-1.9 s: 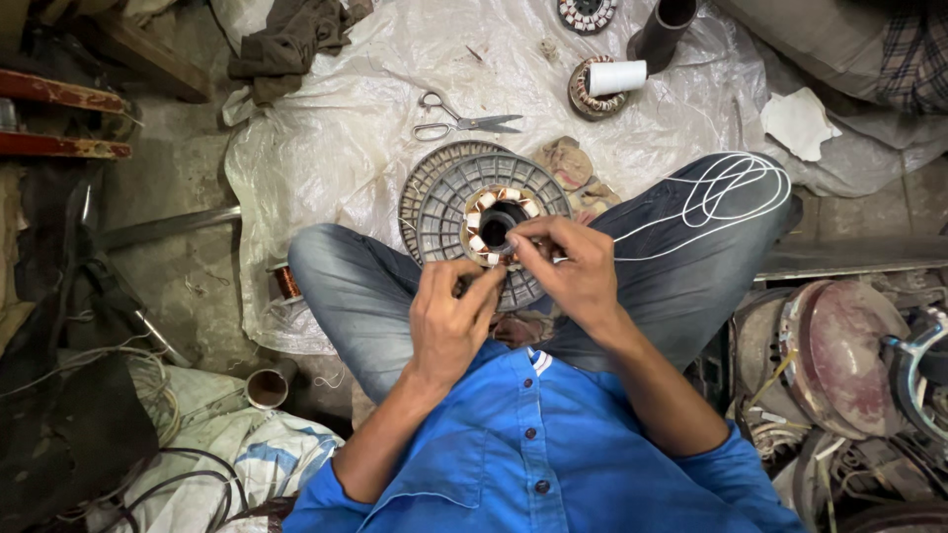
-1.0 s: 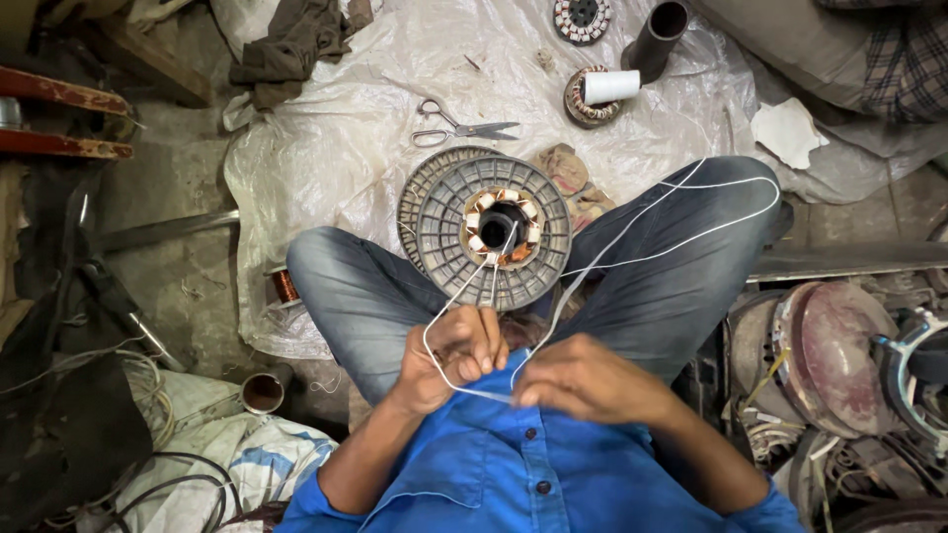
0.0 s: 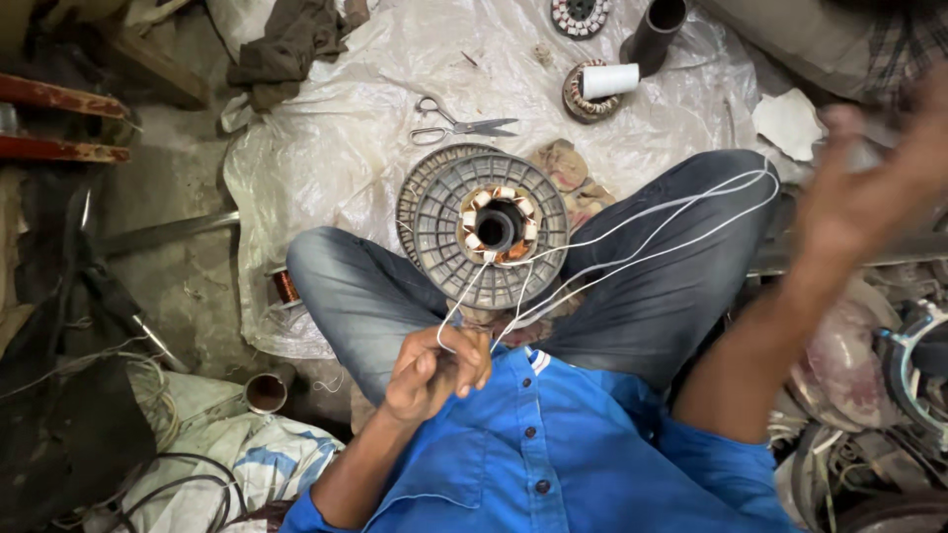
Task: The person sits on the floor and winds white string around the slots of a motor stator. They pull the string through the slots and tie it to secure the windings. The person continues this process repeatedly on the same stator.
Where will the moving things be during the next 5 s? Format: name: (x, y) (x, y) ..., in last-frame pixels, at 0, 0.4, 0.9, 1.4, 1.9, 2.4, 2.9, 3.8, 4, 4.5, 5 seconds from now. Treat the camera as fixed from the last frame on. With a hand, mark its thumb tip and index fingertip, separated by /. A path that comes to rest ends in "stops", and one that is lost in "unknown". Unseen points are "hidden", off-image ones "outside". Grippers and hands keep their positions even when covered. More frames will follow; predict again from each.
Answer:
white string: (592, 259) (559, 267) (577, 242) (604, 230) (599, 227) (546, 265) (578, 266) (601, 210) (594, 213) (582, 214) (580, 216)
left hand: (419, 360)/(473, 364) (410, 369)/(471, 364) (424, 381)/(482, 366) (426, 382)/(481, 369) (418, 388)/(472, 371) (431, 396)/(476, 368) (458, 303)/(470, 293) (492, 248)/(499, 228) (489, 266)/(496, 248) (478, 276)/(489, 253) (478, 273)/(488, 254)
right hand: (838, 136)/(906, 105) (566, 272)/(567, 260) (615, 218)/(643, 180) unknown

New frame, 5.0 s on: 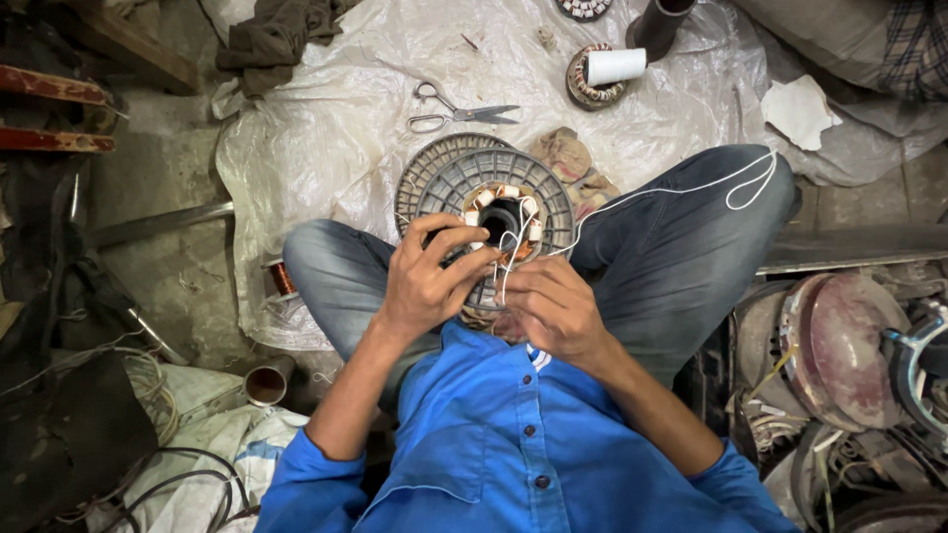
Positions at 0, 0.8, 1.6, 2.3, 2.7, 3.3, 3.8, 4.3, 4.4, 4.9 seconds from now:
white string: (592, 213) (635, 197) (659, 230) (653, 246) (641, 288) (637, 282) (636, 280) (640, 282) (592, 346) (616, 254)
left hand: (484, 270)/(494, 251) (502, 275)/(497, 251) (494, 269)/(495, 247) (495, 272)/(498, 246) (506, 275)/(504, 248) (497, 267)/(501, 246) (491, 265)/(500, 240) (533, 347)/(543, 323) (531, 345)/(536, 323) (520, 364)/(520, 332)
right hand: (509, 305)/(508, 296) (510, 238)/(515, 222) outside/(942, 185) (508, 311)/(516, 302) (470, 365)/(463, 342) (490, 354)/(498, 360) (474, 362)/(480, 346) (571, 374)/(583, 351) (612, 367)/(620, 351) (531, 363)/(536, 345)

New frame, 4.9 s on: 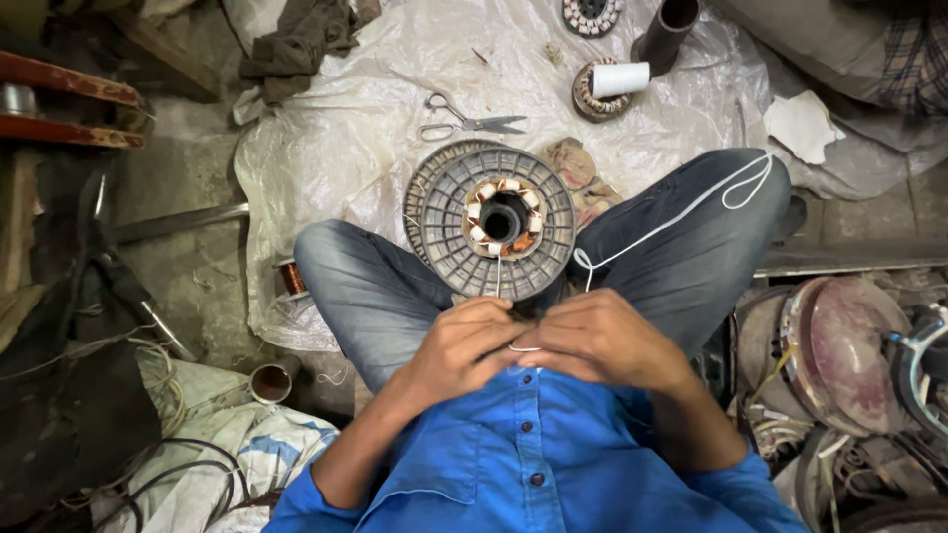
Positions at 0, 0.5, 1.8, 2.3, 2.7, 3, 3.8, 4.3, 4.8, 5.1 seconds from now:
white string: (615, 258) (639, 259) (402, 239) (410, 281) (414, 242) (417, 259) (414, 253) (402, 259) (410, 273) (382, 287)
left hand: (522, 362)/(522, 331) (441, 323)/(417, 270) (364, 272)/(277, 237) (292, 294)/(306, 294) (199, 293)/(233, 294) (240, 308)/(252, 315) (354, 381)/(351, 388) (270, 254)/(265, 248) (435, 13)/outside (524, 313)/(527, 280)
right hand: (533, 361)/(538, 343) (571, 325)/(558, 300) (544, 299)/(545, 286) (567, 281)/(569, 269) (635, 207)/(638, 197) (647, 195)/(650, 185) (608, 206)/(604, 179) (530, 219)/(519, 203) (553, 212)/(556, 202) (547, 337)/(543, 326)

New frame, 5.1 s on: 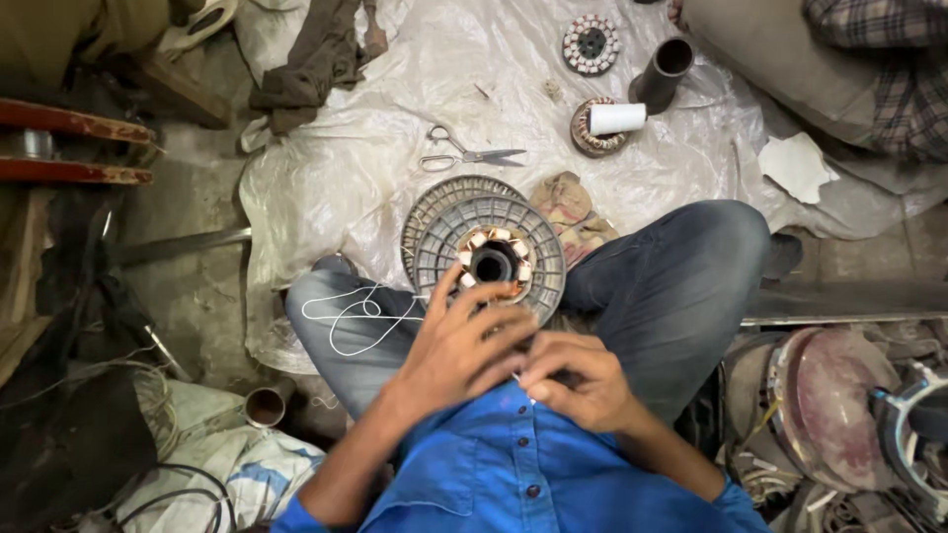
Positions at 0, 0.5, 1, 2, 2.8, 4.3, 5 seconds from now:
white string: (378, 315) (364, 318) (374, 317) (387, 315) (387, 315) (477, 304) (473, 312)
left hand: (517, 350)/(522, 318) (494, 316)/(494, 299) (497, 337)/(492, 317) (497, 314)/(479, 313) (478, 315)/(468, 320) (459, 342)/(493, 340) (467, 335)/(494, 335)
right hand: (538, 378)/(535, 366) (517, 360)/(519, 349) (522, 331)/(525, 316) (550, 278)/(557, 276) (514, 269)/(516, 262) (698, 286)/(675, 280) (539, 312)/(545, 302)

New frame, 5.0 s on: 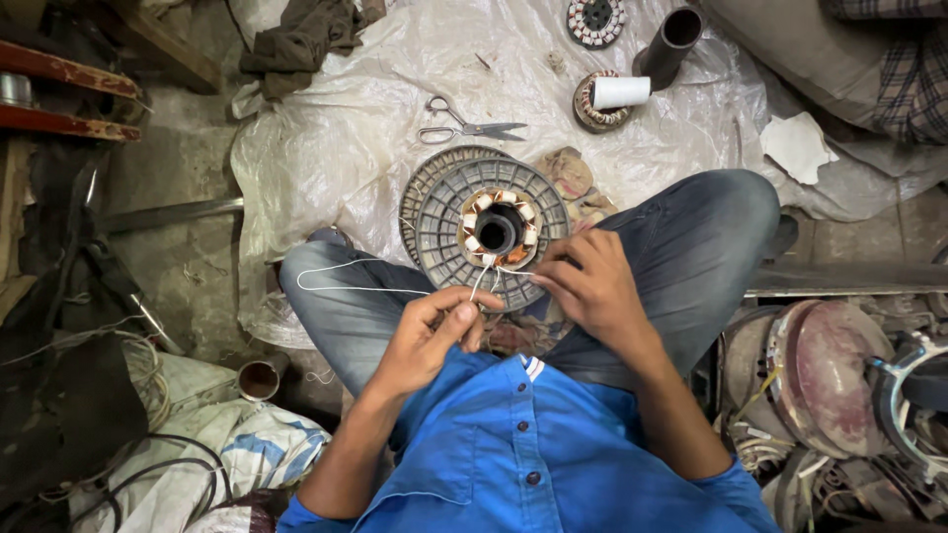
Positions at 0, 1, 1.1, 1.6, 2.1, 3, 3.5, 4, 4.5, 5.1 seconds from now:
white string: (474, 284) (628, 225) (621, 221) (635, 225) (596, 256) (637, 234) (639, 236) (630, 236) stops
left hand: (470, 307)/(497, 307) (477, 310)/(495, 305) (482, 312)/(500, 307) (472, 314)/(487, 306) (476, 323)/(489, 310) (468, 295)/(493, 293) (469, 273)/(477, 252) (485, 276)/(498, 255) (481, 270)/(488, 253) (481, 266)/(487, 249)
right hand: (540, 283)/(547, 272) (826, 168)/(870, 147) (657, 233)/(694, 202) (813, 169)/(837, 165) (640, 241)/(642, 243) (507, 289)/(502, 268) (493, 295)/(494, 278) (504, 288)/(509, 278) (506, 297)/(511, 286) (504, 282)/(504, 272)

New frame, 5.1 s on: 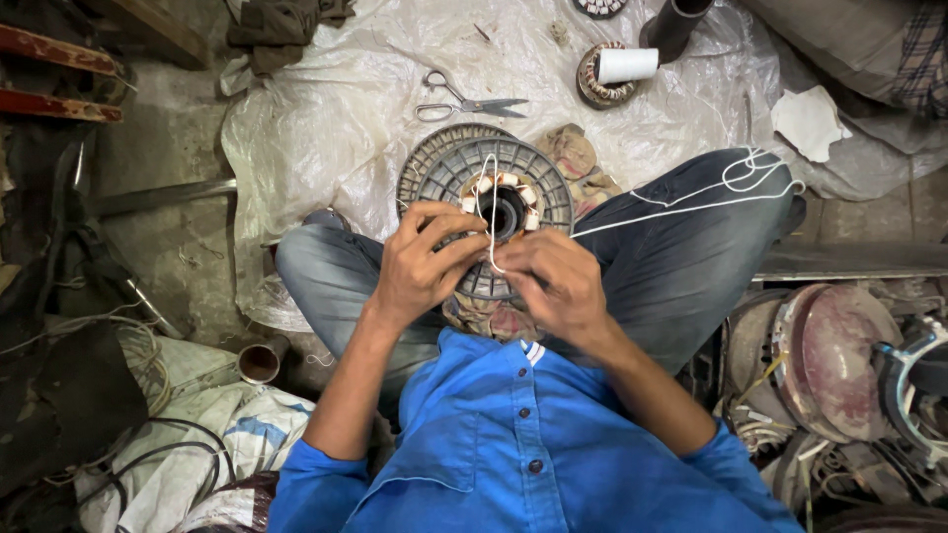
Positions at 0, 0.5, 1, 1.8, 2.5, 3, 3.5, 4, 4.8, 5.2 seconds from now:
white string: (630, 222) (635, 219) (643, 218) (646, 228) (648, 236) (648, 236) (646, 236) (646, 236) (655, 236) (610, 264)
left hand: (480, 256)/(484, 239) (488, 256)/(491, 239) (494, 261)/(496, 235) (490, 265)/(491, 240) (493, 263)/(499, 241) (494, 259)/(495, 243) (489, 258)/(491, 246) (492, 262)/(488, 240) (497, 321)/(501, 305) (505, 326)/(499, 290)
right hand: (503, 272)/(502, 262) (503, 230)/(507, 221) (522, 234)/(531, 211) unknown

